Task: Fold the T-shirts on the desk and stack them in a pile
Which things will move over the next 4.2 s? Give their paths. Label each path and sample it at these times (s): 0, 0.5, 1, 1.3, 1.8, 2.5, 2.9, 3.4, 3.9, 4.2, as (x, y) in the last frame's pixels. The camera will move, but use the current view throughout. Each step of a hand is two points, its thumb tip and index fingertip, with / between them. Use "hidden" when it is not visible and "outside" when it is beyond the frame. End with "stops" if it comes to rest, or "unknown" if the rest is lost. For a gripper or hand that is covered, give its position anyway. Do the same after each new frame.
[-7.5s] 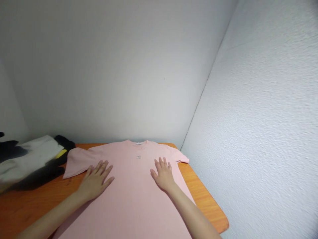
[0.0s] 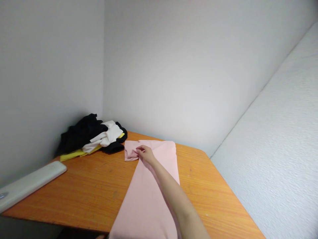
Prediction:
pink T-shirt: (153, 181) (158, 176) (158, 176) (156, 166) (157, 166) (155, 164) (155, 164) (155, 163) (158, 167) (160, 169)
right hand: (139, 150)/(138, 150) (168, 156)/(170, 151) (170, 155)/(172, 150) (170, 155)/(172, 150) (170, 155)/(171, 150) (157, 141)/(156, 141) (152, 141)/(154, 140) (158, 136)/(160, 136) (166, 148)/(169, 145) (168, 147)/(171, 143)

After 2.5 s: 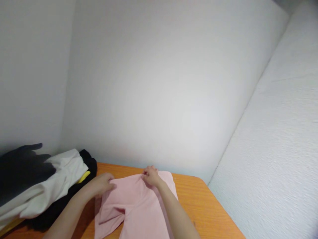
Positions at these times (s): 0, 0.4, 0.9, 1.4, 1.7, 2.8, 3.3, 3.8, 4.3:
pink T-shirt: (142, 214) (141, 214) (142, 214) (147, 220) (150, 224) outside stops
left hand: (113, 185)/(111, 188) (102, 189)/(101, 190) (112, 171)/(109, 173) (111, 177)/(105, 184) (111, 179)/(107, 183) (135, 197)/(135, 183) (144, 201)/(145, 187) (169, 224)/(167, 206) (170, 237)/(168, 215)
right hand: (143, 176)/(142, 175) (136, 177)/(139, 174) (144, 169)/(147, 167) (157, 187)/(161, 179) (159, 183)/(162, 175) outside/(167, 221) outside/(167, 219) unknown

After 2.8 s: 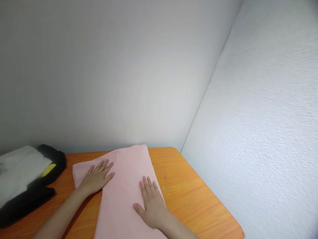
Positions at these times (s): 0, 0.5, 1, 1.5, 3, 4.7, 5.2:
pink T-shirt: (126, 194) (126, 194) (126, 194) (126, 194) (126, 194) (128, 184) (130, 184)
left hand: (113, 174)/(112, 163) (121, 175)/(122, 164) (143, 184)/(143, 173) (143, 192)/(143, 179) unknown
right hand: (136, 206)/(141, 182) (136, 205)/(141, 181) outside outside (106, 190)/(116, 163) (105, 195)/(113, 164) unknown

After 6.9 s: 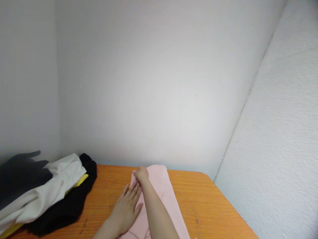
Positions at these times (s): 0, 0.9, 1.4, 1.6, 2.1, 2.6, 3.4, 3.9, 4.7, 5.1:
pink T-shirt: (151, 217) (154, 214) (151, 224) (151, 224) (151, 224) (151, 224) (151, 231) (150, 229) (147, 238) (147, 238)
left hand: (143, 203)/(142, 187) (143, 202)/(141, 187) (142, 203)/(141, 187) (142, 203)/(141, 187) (142, 203)/(140, 187) (149, 191)/(147, 188) (154, 182)/(151, 179) (154, 182)/(152, 181) (140, 193)/(137, 182) (141, 192)/(138, 180)

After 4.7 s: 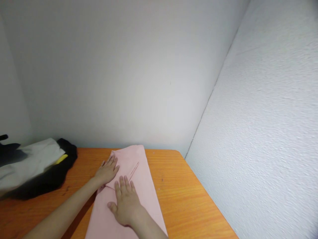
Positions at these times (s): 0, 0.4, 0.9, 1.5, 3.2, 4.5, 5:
pink T-shirt: (127, 191) (127, 191) (127, 191) (127, 191) (125, 220) (121, 221) (118, 223)
left hand: (118, 167)/(116, 159) (118, 166)/(117, 158) (125, 177)/(130, 165) outside (61, 218)/(77, 198) (108, 174)/(107, 173) outside/(122, 219)
right hand: (107, 205)/(116, 182) outside/(112, 208) outside outside (164, 222)/(157, 217) (153, 176)/(154, 180) outside/(123, 218)

